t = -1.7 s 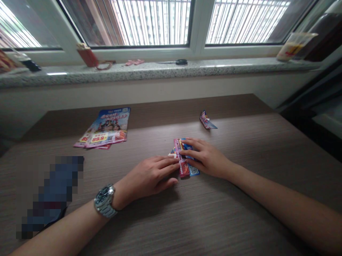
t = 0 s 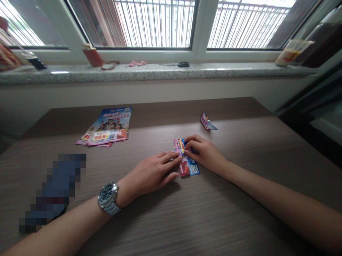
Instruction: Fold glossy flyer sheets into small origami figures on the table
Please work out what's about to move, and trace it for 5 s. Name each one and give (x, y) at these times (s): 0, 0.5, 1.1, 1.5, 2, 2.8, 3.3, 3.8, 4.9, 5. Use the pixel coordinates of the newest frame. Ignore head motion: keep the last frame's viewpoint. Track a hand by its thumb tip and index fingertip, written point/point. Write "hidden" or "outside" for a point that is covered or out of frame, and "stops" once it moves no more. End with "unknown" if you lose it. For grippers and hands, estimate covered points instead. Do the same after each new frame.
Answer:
left hand: (178, 175)/(185, 160) (178, 176)/(184, 160) (178, 176)/(184, 160) (176, 172)/(181, 156) (175, 169)/(180, 156) stops
right hand: (185, 151)/(186, 151) (183, 146)/(184, 147) (181, 136)/(182, 137) (182, 142)/(183, 143) (182, 148)/(184, 149) (185, 163)/(187, 162) (187, 172)/(189, 169) (186, 155)/(186, 156) (187, 168)/(185, 162) (186, 168)/(186, 162)

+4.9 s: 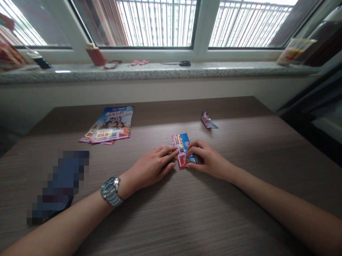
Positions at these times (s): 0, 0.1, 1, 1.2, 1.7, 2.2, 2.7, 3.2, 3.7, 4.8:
folded blue and red glossy flyer: (182, 151) (183, 151) (180, 157) (178, 154) (177, 154) (178, 152) (178, 150) (179, 149) stops
left hand: (175, 165)/(183, 153) (175, 165)/(183, 153) (174, 164)/(179, 154) (174, 163)/(178, 149) (174, 169)/(179, 153) (170, 162)/(179, 156) (171, 163)/(175, 153) (166, 154)/(173, 149) (165, 149)/(165, 129) (177, 172)/(185, 156)
right hand: (188, 165)/(186, 159) (187, 165)/(187, 159) (188, 159)/(182, 150) (188, 159)/(182, 151) (188, 159)/(182, 151) (189, 156)/(182, 151) (193, 153)/(185, 151) (195, 149)/(190, 148) (194, 146)/(191, 139) (188, 158)/(181, 149)

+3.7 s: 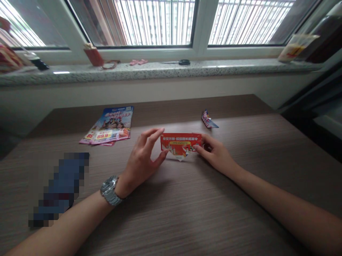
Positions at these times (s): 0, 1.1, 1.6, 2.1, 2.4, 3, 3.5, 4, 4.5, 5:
folded blue and red glossy flyer: (181, 144) (180, 147) (179, 145) (178, 146) (178, 147) (177, 152) stops
left hand: (165, 149)/(164, 129) (178, 173)/(186, 157) (178, 170)/(182, 154) (173, 161)/(174, 147) (173, 161)/(175, 149) (174, 165)/(177, 153) (172, 161)/(178, 156) (174, 163)/(176, 159) (174, 158)/(176, 153) (172, 158)/(180, 153)
right hand: (195, 147)/(192, 139) (189, 158)/(182, 150) (188, 161)/(181, 152) (187, 169)/(179, 159) (188, 165)/(179, 155) (189, 162)/(180, 155) (188, 163)/(182, 157) (189, 161)/(183, 159) (186, 156)/(183, 155) (184, 153)/(180, 151)

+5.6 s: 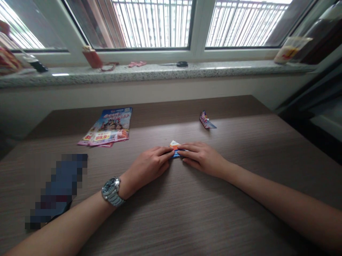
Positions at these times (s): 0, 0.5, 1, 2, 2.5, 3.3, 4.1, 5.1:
folded blue and red glossy flyer: (176, 151) (176, 151) (175, 151) (181, 161) stops
left hand: (168, 161)/(178, 153) (166, 164)/(178, 155) (167, 163)/(178, 155) (176, 177)/(185, 164) (180, 178)/(185, 163) (177, 177)/(184, 163) stops
right hand: (184, 161)/(176, 154) (185, 161)/(176, 153) (185, 161)/(176, 153) (189, 164)/(180, 158) stops

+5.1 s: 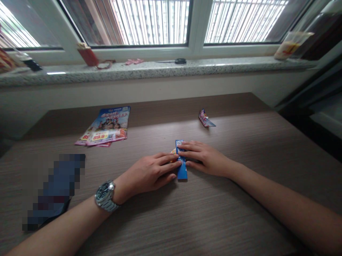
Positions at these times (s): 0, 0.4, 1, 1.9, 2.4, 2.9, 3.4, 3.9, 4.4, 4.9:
right hand: (187, 164)/(178, 155) (187, 165)/(177, 155) (187, 164)/(177, 155) (188, 163)/(178, 155) (187, 162)/(178, 155) (186, 153)/(185, 152) (184, 154)/(185, 154) (183, 142)/(184, 143) (183, 139)/(184, 140) (183, 147)/(185, 147)

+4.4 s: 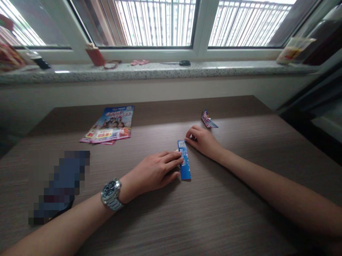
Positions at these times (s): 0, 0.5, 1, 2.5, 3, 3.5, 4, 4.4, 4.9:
left hand: (178, 174)/(185, 162) (178, 174)/(186, 162) (178, 173)/(186, 162) (177, 172)/(185, 162) (177, 172)/(185, 160) (178, 169)/(185, 156) stops
right hand: (186, 139)/(187, 140) (186, 147)/(188, 147) (187, 154)/(189, 154) (190, 179)/(192, 175) (192, 164)/(191, 164) (187, 148)/(187, 149) (186, 149)/(187, 150) (186, 157)/(188, 157) (187, 168)/(189, 167)

